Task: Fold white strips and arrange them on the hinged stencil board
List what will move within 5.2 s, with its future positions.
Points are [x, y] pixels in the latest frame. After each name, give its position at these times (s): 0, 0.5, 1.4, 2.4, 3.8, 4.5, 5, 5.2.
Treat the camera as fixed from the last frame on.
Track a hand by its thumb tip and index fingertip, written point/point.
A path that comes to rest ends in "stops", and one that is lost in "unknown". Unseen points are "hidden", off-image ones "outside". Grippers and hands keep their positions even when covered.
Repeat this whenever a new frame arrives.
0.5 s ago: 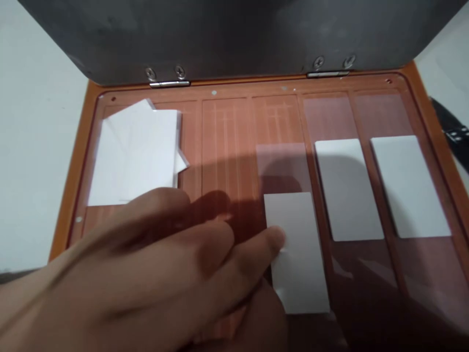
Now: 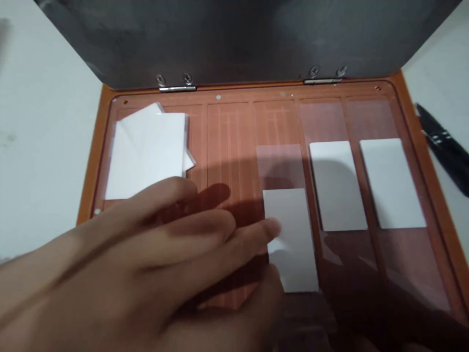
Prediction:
white strip in clear sleeve: [290, 240] [298, 259] [291, 243] [291, 252] [287, 242] stops

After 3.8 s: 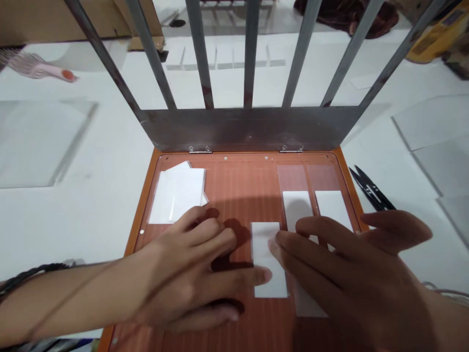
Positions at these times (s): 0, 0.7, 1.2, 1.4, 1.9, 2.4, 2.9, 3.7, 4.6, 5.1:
left hand: [238, 305]/[270, 275] [236, 297]/[270, 272] [238, 302]/[270, 274] [238, 301]/[269, 276] [240, 311]/[268, 274] [262, 313]/[279, 250] [307, 330]/[314, 238] [307, 321]/[319, 246] [301, 311]/[314, 242] [299, 290]/[310, 237]
right hand: [304, 263]/[283, 269] [319, 272]/[282, 282] [317, 280]/[283, 277] [312, 267]/[292, 280] [308, 279]/[297, 306] unknown

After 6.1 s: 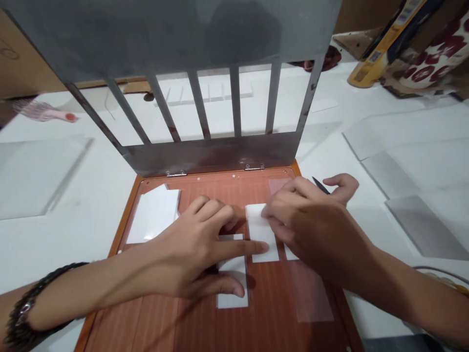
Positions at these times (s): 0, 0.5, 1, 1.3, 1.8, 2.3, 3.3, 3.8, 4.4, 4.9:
white strip in clear sleeve: [290, 244] [290, 244] [290, 244] [290, 244] [290, 244] [290, 244] [293, 226] stops
left hand: [248, 298]/[269, 249] [248, 298]/[268, 247] [248, 296]/[267, 247] [247, 301]/[265, 248] [266, 303]/[262, 237] [291, 305]/[293, 239] [256, 292]/[305, 263] [254, 271]/[300, 254] [250, 262]/[300, 254] [256, 281]/[304, 251]
right hand: [292, 211]/[273, 218] [294, 221]/[275, 236] [293, 222]/[270, 231] [278, 241]/[273, 253] [297, 249]/[291, 260] outside/[322, 325] [301, 217]/[310, 224] [298, 221]/[303, 221] stops

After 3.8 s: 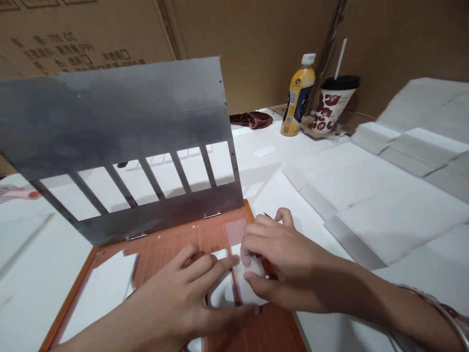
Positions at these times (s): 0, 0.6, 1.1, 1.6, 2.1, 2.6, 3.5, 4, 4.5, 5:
left hand: [219, 346]/[261, 309] [214, 335]/[260, 308] outside/[261, 304] outside/[258, 302] outside/[257, 302] outside/[255, 297] outside/[255, 295] outside/[256, 294] outside/[256, 293] outside/[256, 289]
right hand: [252, 269]/[254, 269] [251, 265]/[254, 271] [251, 266]/[257, 271] [250, 261]/[259, 271] [249, 265]/[256, 270] [249, 265]/[257, 273] [249, 265]/[257, 273] [249, 266]/[257, 274] [249, 265]/[254, 272] [249, 242]/[246, 245]

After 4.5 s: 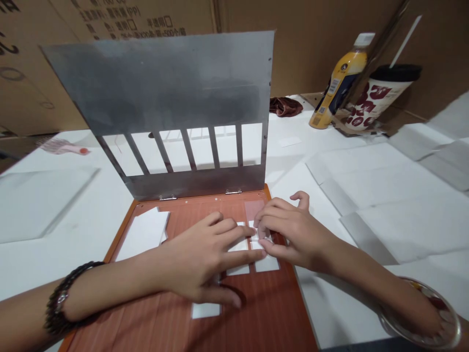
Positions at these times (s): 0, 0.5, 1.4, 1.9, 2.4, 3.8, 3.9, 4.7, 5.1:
white strip in clear sleeve: [152, 231] hidden hidden hidden hidden [90, 260] [50, 266] [161, 248] [166, 237]
white strip in clear sleeve: [264, 245] [263, 246] [263, 242] [263, 242] [262, 242] [249, 268] stops
left hand: [245, 307]/[266, 257] [248, 298]/[266, 254] [249, 294]/[266, 251] [249, 299]/[266, 250] [249, 304]/[267, 253] [105, 267]/[108, 228] [83, 287]/[80, 237] [152, 289]/[110, 251] [152, 288]/[114, 247]
right hand: [263, 235]/[266, 241] [264, 217]/[261, 220] [287, 232]/[277, 245] [285, 231]/[278, 245] [278, 241]/[281, 255] [163, 306]/[173, 256] [152, 286]/[160, 257] [164, 246]/[180, 247] [167, 235]/[186, 237]

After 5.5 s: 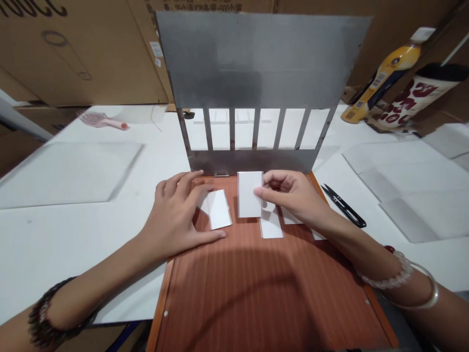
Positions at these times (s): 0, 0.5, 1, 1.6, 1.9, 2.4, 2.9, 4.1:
white strip in clear sleeve: [250, 194] [240, 218] [244, 204] [248, 201] [249, 199] [256, 197] [251, 191] [251, 191]
white strip in clear sleeve: [218, 208] [221, 202] [234, 186] [238, 182] [239, 182] hidden hidden hidden
white strip in clear sleeve: [202, 205] [202, 205] [208, 208] [208, 204] [205, 197] [224, 214] [230, 239] [228, 235]
left hand: [227, 235]/[216, 190] [226, 220]/[216, 184] [224, 224]/[212, 179] [215, 219]/[202, 193] [210, 213]/[204, 172] [218, 220]/[210, 188] [240, 268]/[226, 202] [236, 263]/[221, 209]
right hand: [252, 193]/[263, 196] [242, 211]/[251, 217] [244, 199]/[262, 202] [249, 191]/[266, 199] [249, 192]/[265, 200] [257, 188]/[261, 187] [240, 230]/[233, 216] [243, 228]/[238, 237]

